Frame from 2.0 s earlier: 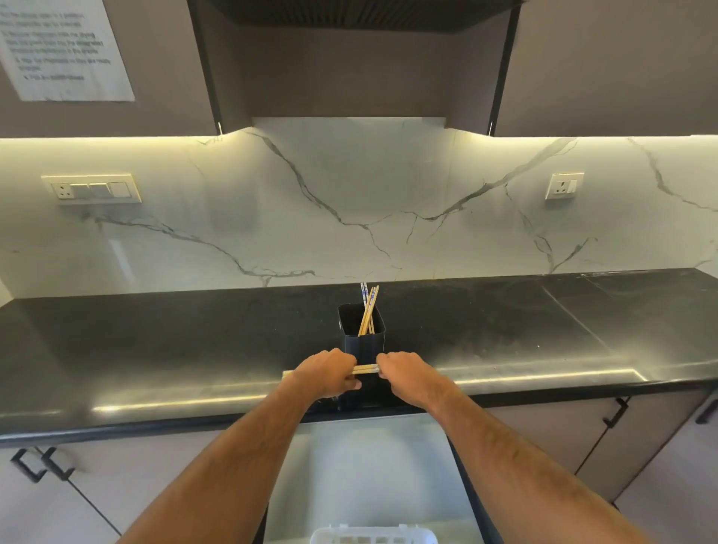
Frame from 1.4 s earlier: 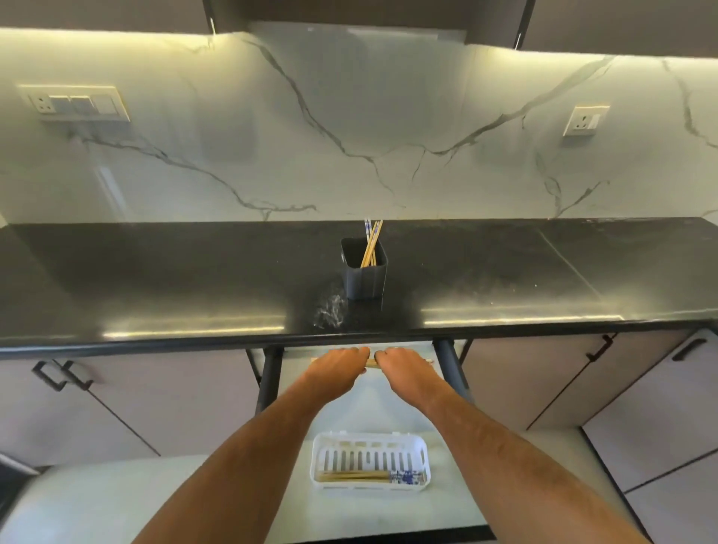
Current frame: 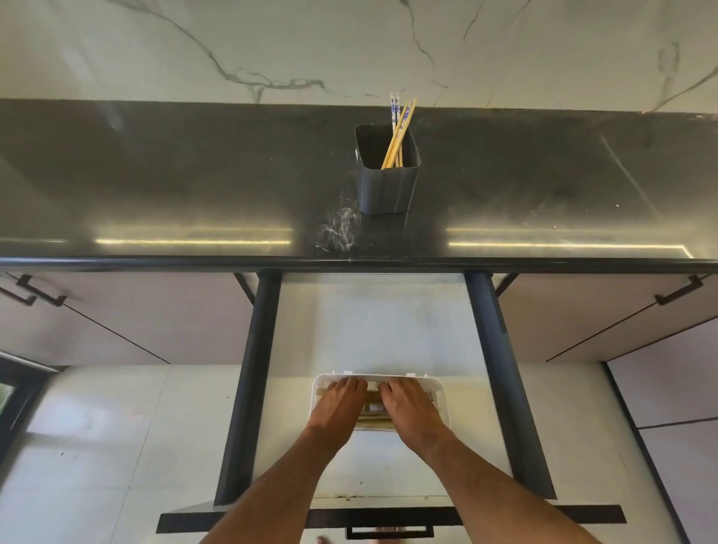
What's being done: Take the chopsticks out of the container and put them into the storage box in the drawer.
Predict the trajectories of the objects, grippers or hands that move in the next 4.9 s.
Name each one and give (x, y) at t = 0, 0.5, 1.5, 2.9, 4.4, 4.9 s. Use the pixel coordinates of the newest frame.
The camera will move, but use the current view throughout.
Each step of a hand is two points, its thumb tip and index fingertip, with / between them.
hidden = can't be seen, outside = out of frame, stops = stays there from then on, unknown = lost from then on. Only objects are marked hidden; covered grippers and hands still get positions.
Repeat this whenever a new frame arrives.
bundle of wooden chopsticks with blue-patterned ends: (396, 138) (396, 138) (396, 138) (396, 138) (398, 124) (393, 108)
white plastic storage box: (378, 404) (378, 404) (378, 404) (377, 421) hidden hidden
left hand: (345, 430)/(358, 406) (349, 400)/(357, 392) (316, 381)/(325, 397) (356, 225)/(344, 209) (394, 137)/(395, 141) (389, 112)/(396, 110)
right hand: (403, 415)/(390, 392) (399, 405)/(392, 396) (447, 381)/(436, 401) (412, 238)/(433, 218) (394, 114)/(397, 105) (386, 75)/(391, 63)

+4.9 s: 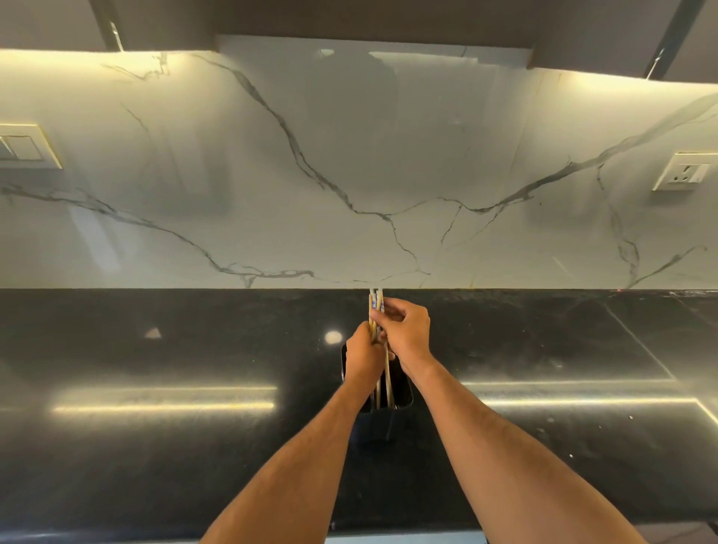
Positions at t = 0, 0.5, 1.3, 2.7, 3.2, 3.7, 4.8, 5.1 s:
bundle of wooden chopsticks with blue-patterned ends: (379, 342) (369, 331) (358, 433) (336, 447) (346, 453) (356, 427) (334, 357) (324, 360)
left hand: (375, 340)/(382, 340) (365, 306)/(382, 309) (357, 397)/(373, 417) (353, 409)/(366, 432) (358, 416)/(372, 440) (356, 417)/(367, 440) (313, 303)/(342, 324) (296, 305)/(322, 332)
right hand: (371, 312)/(375, 299) (371, 283)/(371, 271) (362, 382)/(358, 370) (357, 379)/(350, 369) (368, 377)/(363, 372) (405, 327)/(405, 319) (394, 361)/(394, 351) (376, 412)/(372, 400)

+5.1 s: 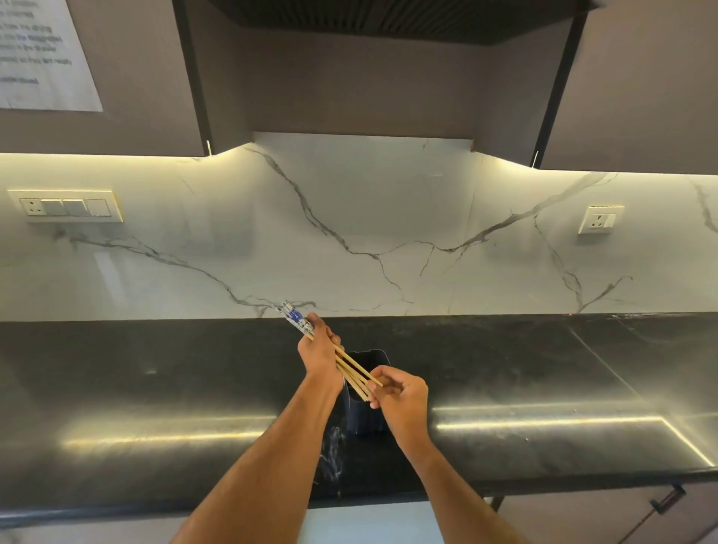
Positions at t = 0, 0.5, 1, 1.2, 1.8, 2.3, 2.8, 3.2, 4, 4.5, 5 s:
bundle of wooden chopsticks with blue-patterned ends: (333, 352) (354, 363) (345, 357) (351, 388) (345, 408) (354, 445) outside outside outside outside outside
left hand: (315, 312)/(333, 331) (359, 325)/(363, 350) (366, 343)/(362, 370) (372, 385)/(358, 411) (352, 414)/(338, 427) (351, 456)/(348, 455) outside/(369, 540) outside outside outside outside
right hand: (371, 384)/(368, 375) (402, 378)/(367, 380) (393, 346)/(372, 366) (393, 280)/(382, 287) (353, 407)/(371, 405) (377, 455)/(369, 447) outside/(389, 537) outside outside outside outside

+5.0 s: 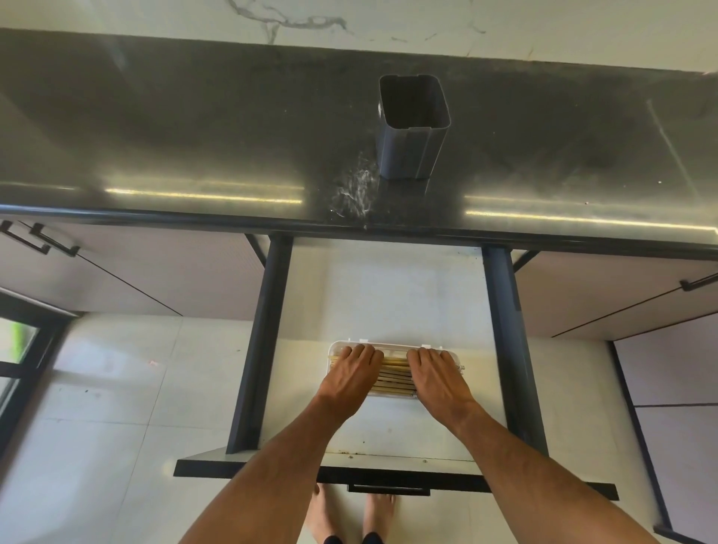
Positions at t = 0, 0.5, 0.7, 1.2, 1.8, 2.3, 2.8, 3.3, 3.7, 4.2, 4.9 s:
bundle of wooden chopsticks with blue-patterned ends: (394, 361) (397, 360) (398, 356) (400, 354) (402, 362) (409, 362) (399, 363) (394, 366) (394, 365) (390, 367) hidden
left hand: (352, 387)/(371, 369) (359, 373)/(379, 364) (365, 366)/(376, 363) (367, 363)/(376, 355) (365, 369)/(375, 366) (373, 376)/(384, 365) (360, 379)/(374, 362) (358, 381)/(368, 367) (353, 383)/(367, 371) (358, 378)/(366, 365) (337, 348)/(330, 336)
right hand: (411, 392)/(412, 359) (414, 385)/(415, 357) (408, 366)/(421, 351) (483, 308)/(439, 326) (455, 319)/(439, 334) (432, 372)/(432, 358) (429, 374)/(420, 358) (423, 371)/(417, 360) (426, 372)/(420, 367) (417, 378)/(412, 373) (458, 347)/(454, 347)

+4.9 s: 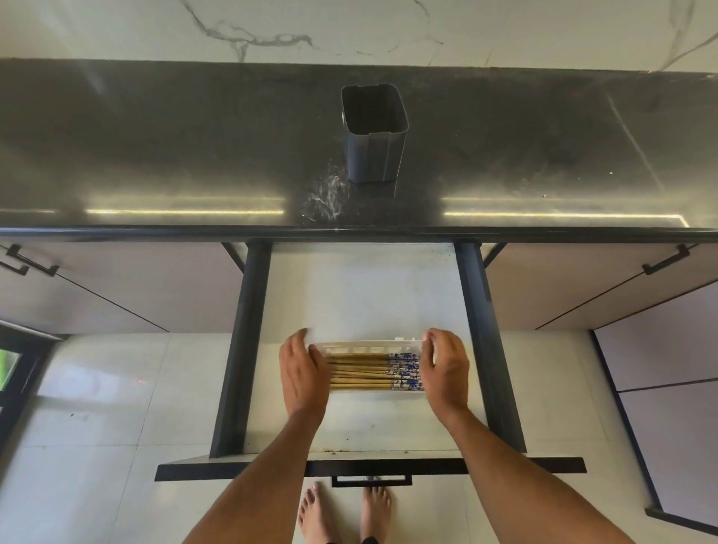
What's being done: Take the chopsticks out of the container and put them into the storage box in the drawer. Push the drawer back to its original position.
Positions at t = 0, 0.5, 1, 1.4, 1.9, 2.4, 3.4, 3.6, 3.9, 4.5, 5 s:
kitchen drawer with black handle: (366, 354) (366, 354) (366, 354) (366, 354) (366, 354) (366, 354) (366, 354) (366, 354) (369, 360) (369, 338) (368, 296)
left hand: (315, 347)/(308, 337) (311, 354)/(321, 364) (309, 361)/(318, 369) (310, 365)/(319, 374) (315, 367)/(317, 370) (335, 357)/(318, 341) outside/(333, 509) (346, 540)/(347, 503) (347, 517)/(356, 479) (351, 499)/(357, 470) (353, 406)/(354, 377)
right hand: (431, 338)/(428, 339) (428, 352)/(423, 359) (427, 357)/(425, 361) (428, 357)/(425, 360) (426, 358)/(426, 357) (403, 358)/(420, 336) (381, 543)/(392, 499) (386, 534)/(389, 501) (396, 513)/(385, 482) (392, 472)/(383, 440) (386, 394)/(379, 372)

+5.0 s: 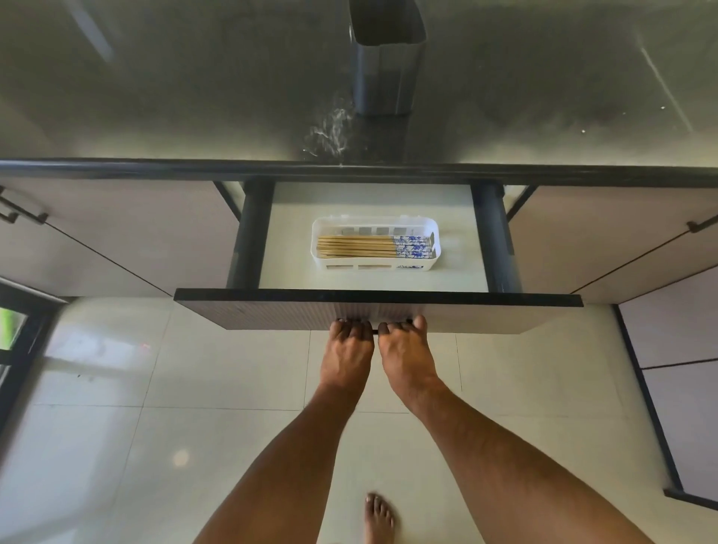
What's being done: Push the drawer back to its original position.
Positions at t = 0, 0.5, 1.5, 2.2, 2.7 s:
kitchen drawer with black handle: (376, 248) (376, 224) (375, 212) (372, 208) (371, 195)
left hand: (357, 365)/(359, 334) (359, 292)/(360, 267) (357, 243)/(361, 222) (356, 239)/(361, 207) (358, 216)/(346, 185)
right hand: (393, 352)/(386, 328) (389, 279)/(384, 259) (387, 236)/(381, 208) (385, 237)/(379, 205) (383, 233)/(395, 195)

